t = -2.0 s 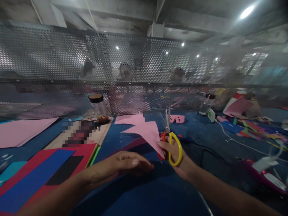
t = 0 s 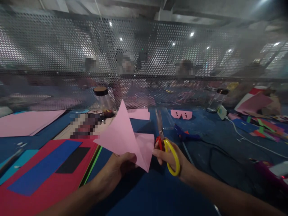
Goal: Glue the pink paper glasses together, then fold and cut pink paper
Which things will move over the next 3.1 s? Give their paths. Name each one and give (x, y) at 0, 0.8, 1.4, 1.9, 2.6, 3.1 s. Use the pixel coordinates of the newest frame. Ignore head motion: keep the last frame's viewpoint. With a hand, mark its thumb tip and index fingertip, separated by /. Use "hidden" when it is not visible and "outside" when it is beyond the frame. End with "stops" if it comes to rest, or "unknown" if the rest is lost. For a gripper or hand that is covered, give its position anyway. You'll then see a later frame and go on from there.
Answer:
pink paper sheet: (126, 138) (110, 130) (105, 129) (102, 129) (104, 131) (103, 132)
scissors with yellow and red handles: (164, 143) (161, 160) (159, 166) (158, 166) (156, 168) (156, 167)
left hand: (138, 153)/(136, 155) (127, 138)/(125, 139) (123, 136)/(122, 134) (122, 134)/(119, 133) (126, 139)/(124, 137) (126, 138)/(125, 137)
right hand: (152, 151)/(156, 149) (156, 170)/(151, 170) (149, 176)/(156, 181) (150, 176)/(156, 183) (149, 180)/(154, 183) (149, 177)/(155, 183)

